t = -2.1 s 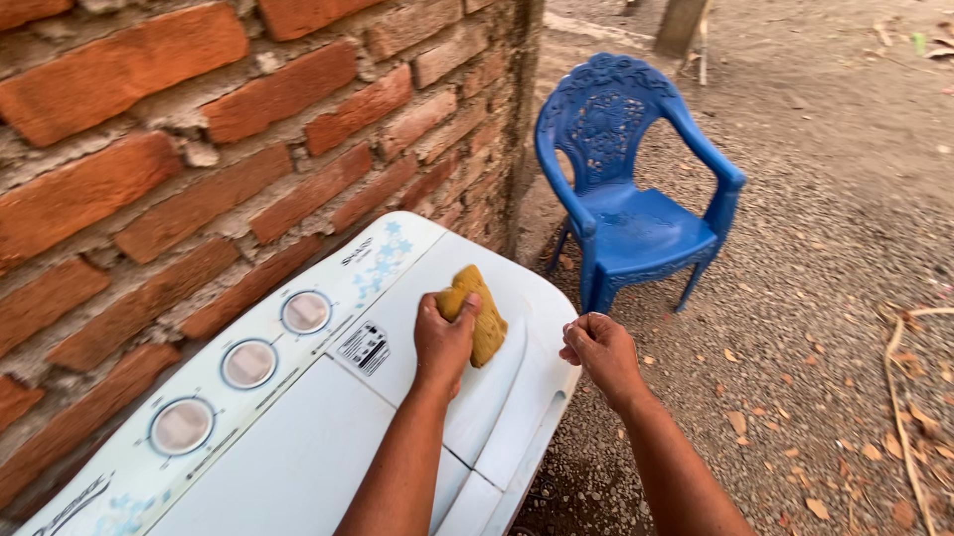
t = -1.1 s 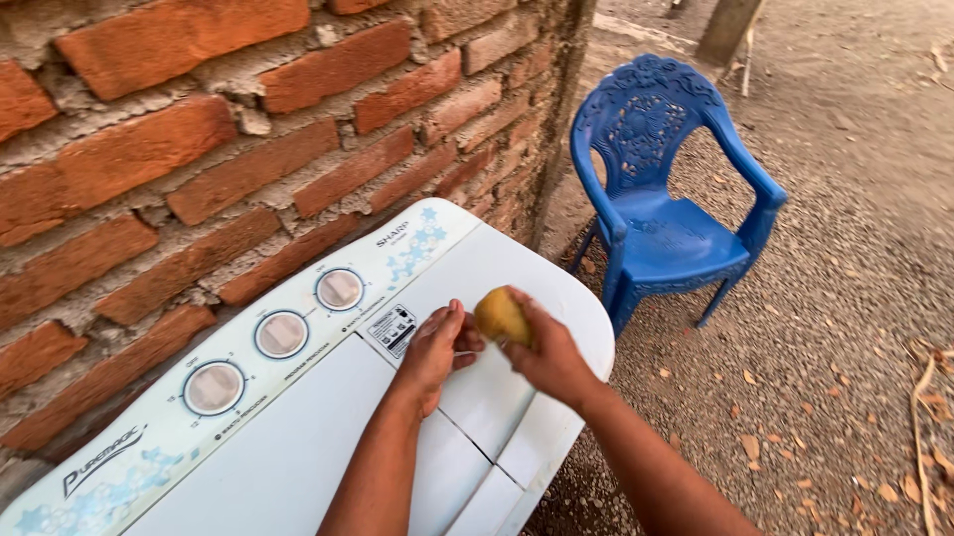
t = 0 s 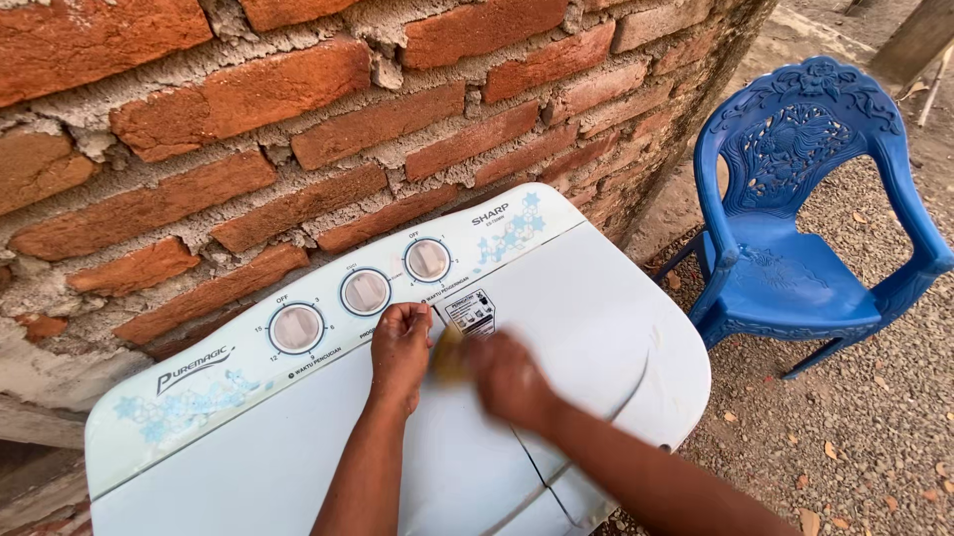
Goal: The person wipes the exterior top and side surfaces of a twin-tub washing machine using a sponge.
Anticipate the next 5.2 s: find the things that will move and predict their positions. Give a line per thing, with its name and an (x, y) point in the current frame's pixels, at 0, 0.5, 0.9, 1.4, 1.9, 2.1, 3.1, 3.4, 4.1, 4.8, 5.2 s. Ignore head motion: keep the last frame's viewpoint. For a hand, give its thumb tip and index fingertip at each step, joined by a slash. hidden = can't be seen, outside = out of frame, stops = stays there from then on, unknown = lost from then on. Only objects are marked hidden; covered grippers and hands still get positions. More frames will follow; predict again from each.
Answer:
yellow sponge: (452, 357) (509, 392) (628, 365) (518, 458) (412, 474) (473, 367) (391, 264) (370, 238) (478, 272) (442, 298) (459, 313)
left hand: (429, 305)/(430, 316) (478, 313)/(479, 321) (529, 320)/(529, 329) (522, 323)/(522, 331) (436, 350)/(439, 356) (429, 348)/(412, 318) (472, 331)/(466, 322) (393, 250)/(376, 235) (473, 278)/(468, 261) (434, 296)/(433, 288) (467, 327)/(468, 305)
right hand: (512, 354)/(494, 334) (565, 393)/(545, 379) (657, 396)/(634, 370) (561, 479)/(536, 468) (460, 470)/(424, 447) (474, 400)/(468, 352) (497, 396)/(491, 359) (498, 401)/(492, 363) (501, 393)/(494, 352) (503, 394)/(496, 356) (500, 401)/(492, 363)

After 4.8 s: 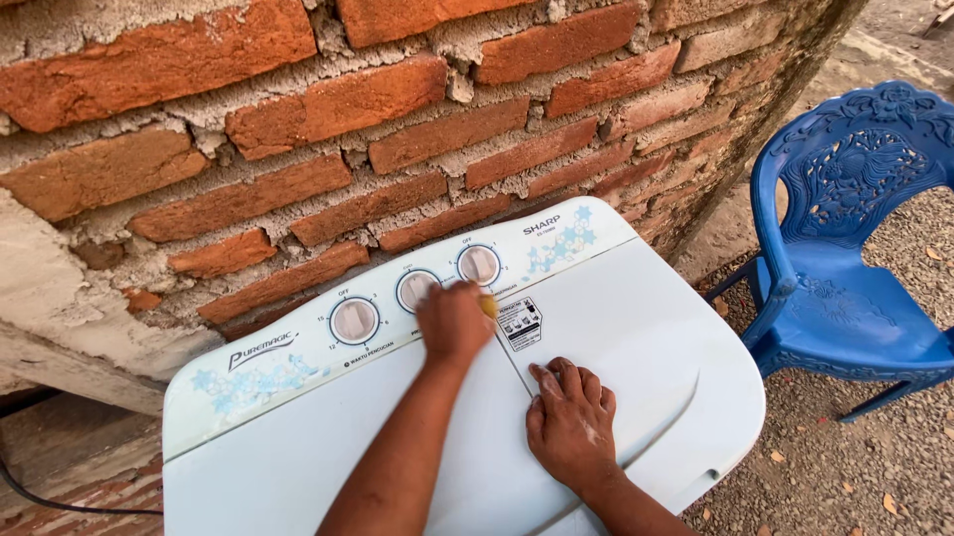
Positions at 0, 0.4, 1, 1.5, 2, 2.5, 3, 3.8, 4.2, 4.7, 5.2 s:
yellow sponge: (484, 305) (501, 323) (480, 344) (399, 303) (428, 329) (414, 296) (380, 285) (334, 329) (341, 337) (340, 330) (387, 361)
left hand: (477, 302)/(476, 295) (508, 337)/(510, 315) (468, 352)/(481, 335) (427, 337)/(431, 314) (431, 342)/(429, 323) (409, 301)/(408, 296) (392, 314)/(386, 302) (337, 358)/(336, 340) (346, 353)/(338, 326) (340, 350)/(330, 321) (371, 366)/(380, 342)
right hand: (539, 407)/(534, 368) (535, 414)/(530, 375) (522, 401)/(503, 385) (485, 370)/(473, 344) (484, 367)/(479, 334) (484, 366)/(479, 333) (482, 367)/(478, 334) (489, 371)/(482, 347) (483, 398)/(482, 368) (464, 415)/(465, 383) (462, 415)/(463, 382)

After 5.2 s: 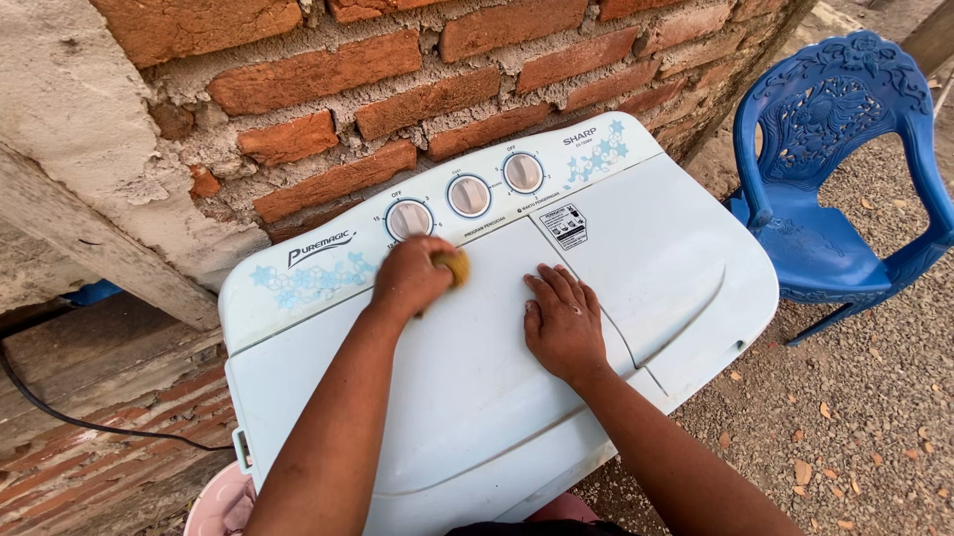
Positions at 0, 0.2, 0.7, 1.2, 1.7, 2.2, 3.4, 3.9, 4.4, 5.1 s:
yellow sponge: (452, 266) (457, 257) (461, 262) (555, 301) (672, 326) (700, 314) (523, 413) (535, 376) (434, 416) (545, 369)
left hand: (438, 271)/(443, 249) (456, 270)/(457, 241) (474, 289)/(476, 261) (541, 315)/(539, 287) (642, 310)/(653, 290) (689, 333)/(700, 307) (464, 400)/(480, 372) (421, 357)/(430, 341) (408, 366)/(418, 359) (391, 363)/(403, 359)
right hand: (533, 306)/(530, 280) (534, 306)/(530, 279) (568, 312)/(556, 292) (657, 290)/(609, 279) (734, 340)/(695, 327) (718, 357)/(690, 349) (484, 407)/(536, 387) (506, 398)/(511, 365) (445, 439)/(431, 412) (529, 397)/(532, 362)

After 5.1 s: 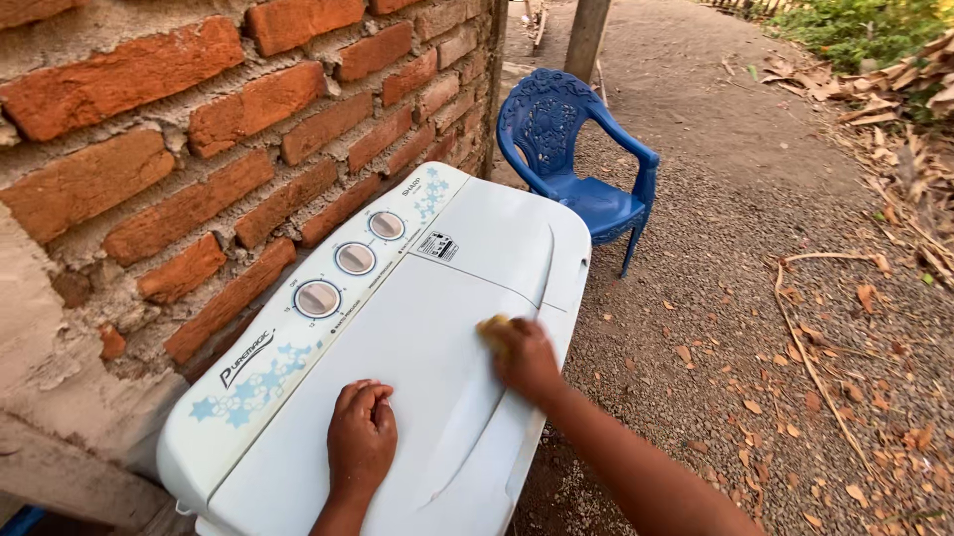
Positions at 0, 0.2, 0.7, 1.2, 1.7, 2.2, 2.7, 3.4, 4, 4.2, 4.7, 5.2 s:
yellow sponge: (493, 332) (429, 511) (423, 519) (411, 484) (444, 323) (407, 321) (400, 297) (272, 406) (270, 399) (272, 319) (285, 299) (296, 299)
left hand: (379, 402)/(386, 395) (380, 406)/(386, 397) (378, 402)/(383, 393) (374, 387)/(376, 381) (368, 380)/(373, 373) (291, 373)/(293, 363) (293, 377)/(299, 368) (211, 396)/(218, 395) (200, 401)/(216, 400) (203, 400)/(217, 399) (206, 403)/(217, 400) (211, 406)/(220, 403)
right hand: (496, 359)/(482, 334) (456, 467)/(431, 467) (460, 499)/(421, 493) (453, 462)/(420, 457) (453, 345)/(434, 331) (411, 350)/(389, 331) (402, 319)/(386, 299) (310, 418)/(279, 401) (305, 400)/(264, 396) (284, 345)/(257, 324) (295, 324)/(288, 295) (299, 323)/(298, 296)

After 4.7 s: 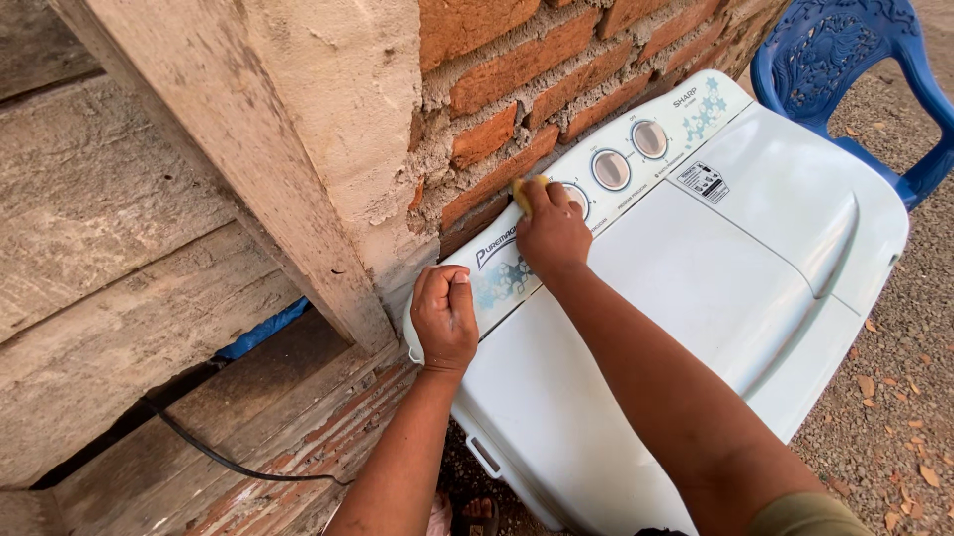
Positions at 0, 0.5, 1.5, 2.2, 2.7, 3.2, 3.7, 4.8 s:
yellow sponge: (528, 192) (539, 195) (459, 296) (459, 324) (472, 312) (461, 242) (398, 301) (490, 294)
left hand: (459, 273)/(465, 274) (464, 278)/(469, 278) (395, 319)/(401, 314) (480, 353)/(470, 315) (490, 340)/(492, 317) (473, 268)/(444, 219) (408, 308)/(385, 301) (522, 310)/(520, 292)
right hand: (529, 221)/(531, 188) (533, 222)/(541, 193) (468, 327)/(445, 307) (498, 297)/(480, 303) (509, 305)/(503, 300) (503, 311)/(499, 275) (492, 318)/(480, 293) (538, 284)/(528, 271)

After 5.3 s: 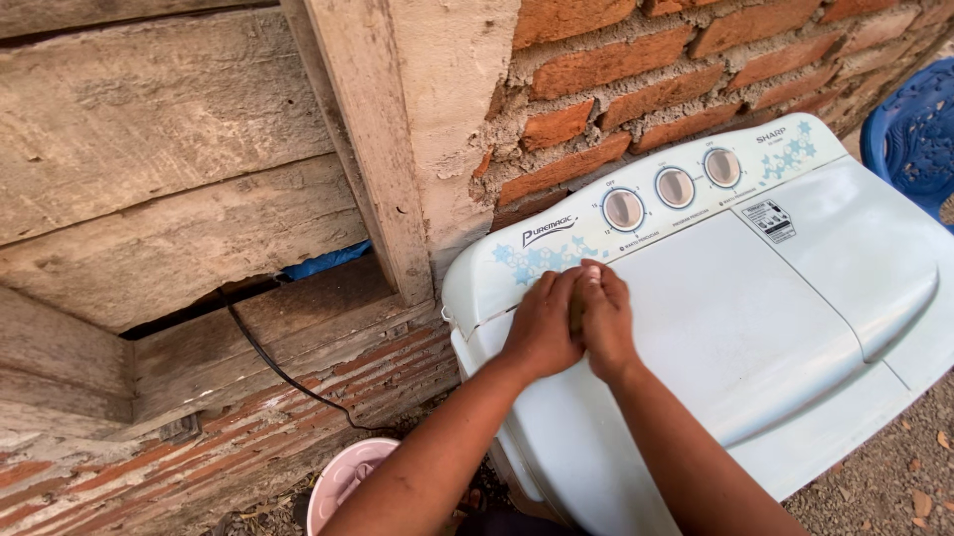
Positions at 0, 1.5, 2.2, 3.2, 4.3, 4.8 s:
yellow sponge: (577, 310) (583, 313) (718, 302) (557, 459) (473, 334) (436, 310)
left hand: (584, 324)/(578, 275) (542, 256)/(551, 249) (542, 261)/(552, 255) (528, 303)/(540, 289) (464, 329)/(451, 304) (439, 309)/(414, 302)
right hand: (592, 271)/(580, 263) (607, 325)/(580, 316) (703, 328)/(687, 303) (573, 471)/(552, 474) (496, 327)/(475, 317) (514, 348)/(505, 347)

